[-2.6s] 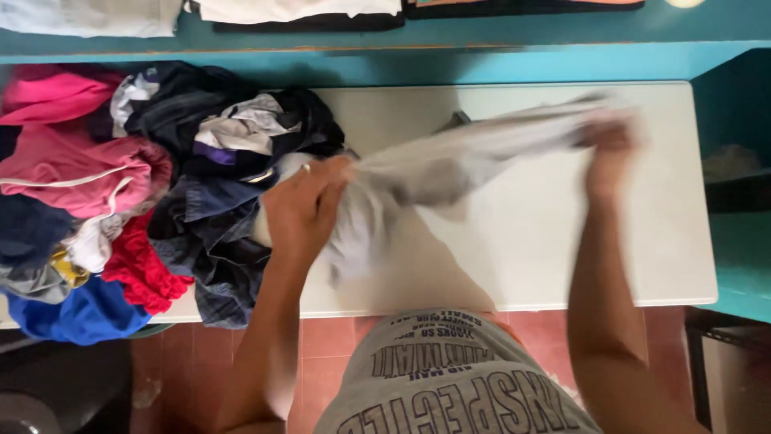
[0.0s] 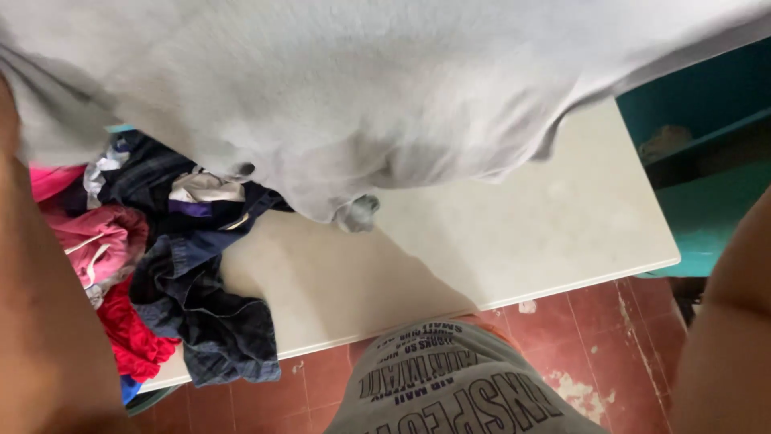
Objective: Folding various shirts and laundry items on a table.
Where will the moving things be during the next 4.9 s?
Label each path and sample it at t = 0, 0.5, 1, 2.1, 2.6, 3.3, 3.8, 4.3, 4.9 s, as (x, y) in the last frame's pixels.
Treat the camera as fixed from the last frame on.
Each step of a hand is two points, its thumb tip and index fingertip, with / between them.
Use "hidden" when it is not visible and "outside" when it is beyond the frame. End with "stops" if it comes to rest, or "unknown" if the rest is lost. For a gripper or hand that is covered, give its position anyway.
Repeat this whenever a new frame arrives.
light gray t-shirt: hidden (415, 108) (455, 177) (419, 217) (413, 210) (406, 200) (418, 202) (420, 201) (410, 204)

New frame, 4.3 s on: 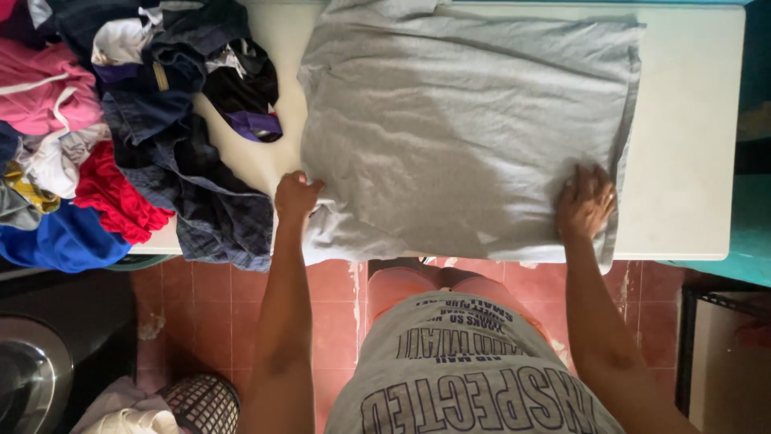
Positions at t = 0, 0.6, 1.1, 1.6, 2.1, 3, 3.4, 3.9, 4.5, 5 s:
light gray t-shirt: (464, 139) (454, 140) (465, 160) (450, 177) (464, 183) (483, 166) (465, 160) stops
left hand: (318, 183)/(301, 187) (283, 132)/(319, 135) (307, 117)/(304, 138) (279, 160)/(283, 162) (339, 78)/(320, 83) (336, 80)/(325, 78) (338, 73)/(328, 58) (386, 135)/(369, 101) (393, 201)/(375, 172) (394, 216)/(375, 187)
right hand: (570, 185)/(580, 170) (567, 186)/(582, 168) (577, 199)/(592, 182) (620, 216)/(639, 206) (652, 88)/(659, 88) (616, 113)/(638, 94) (584, 107)/(615, 81) (630, 229)/(660, 220) (638, 283)/(639, 288) (619, 274)/(623, 276)

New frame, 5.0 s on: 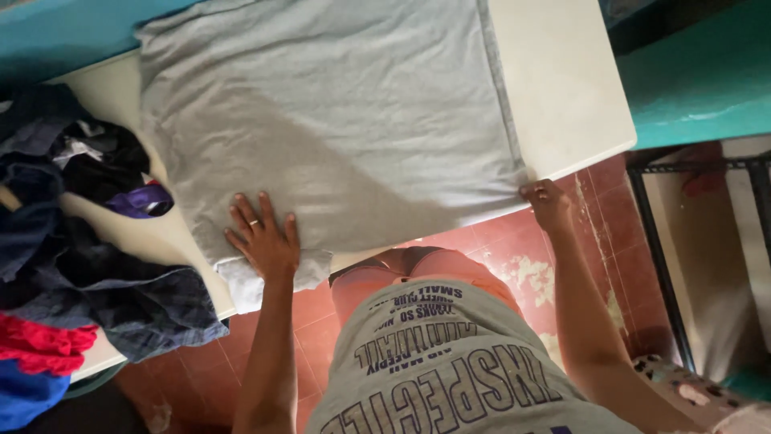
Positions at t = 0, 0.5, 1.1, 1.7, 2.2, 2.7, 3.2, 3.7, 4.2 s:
light gray t-shirt: (337, 127) (318, 118) (314, 113) (323, 124) (310, 91) (328, 80) (314, 81) (331, 75) (331, 82)
left hand: (292, 215)/(260, 193) (264, 248)/(226, 236) (209, 241)/(169, 230) (251, 306)/(249, 298) (74, 173)/(97, 153) (138, 207)/(129, 214) (87, 167)/(97, 166) (94, 130)/(105, 141) (179, 191)/(178, 185)
right hand: (529, 186)/(534, 186) (447, 154)/(452, 129) (486, 152)/(503, 129) (507, 197)/(511, 198) (527, 45)/(520, 51) (494, 101)/(503, 88) (523, 80)/(523, 83) (544, 61)/(549, 71) (512, 89)/(524, 87)

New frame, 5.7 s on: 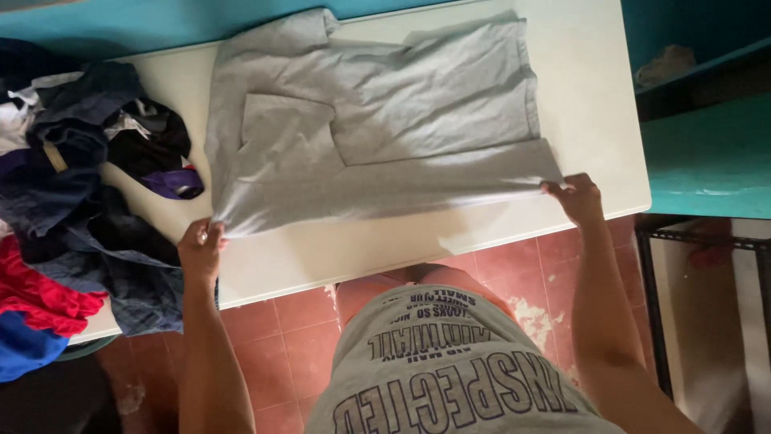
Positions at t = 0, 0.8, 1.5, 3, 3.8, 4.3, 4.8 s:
light gray t-shirt: (379, 127) (388, 145) (395, 133) (397, 156) (415, 156) (406, 155) (387, 140)
left hand: (223, 224)/(220, 220) (342, 174)/(320, 170) (303, 207)/(265, 189) (345, 224)/(333, 194) (281, 149)/(273, 148) (270, 125)/(272, 122) (229, 221)/(235, 211)
right hand: (542, 188)/(567, 182) (541, 177)/(550, 159) (528, 151)/(546, 134) (257, 123)/(267, 115) (353, 139)/(365, 141) (351, 151)/(351, 130) (350, 232)/(342, 222)

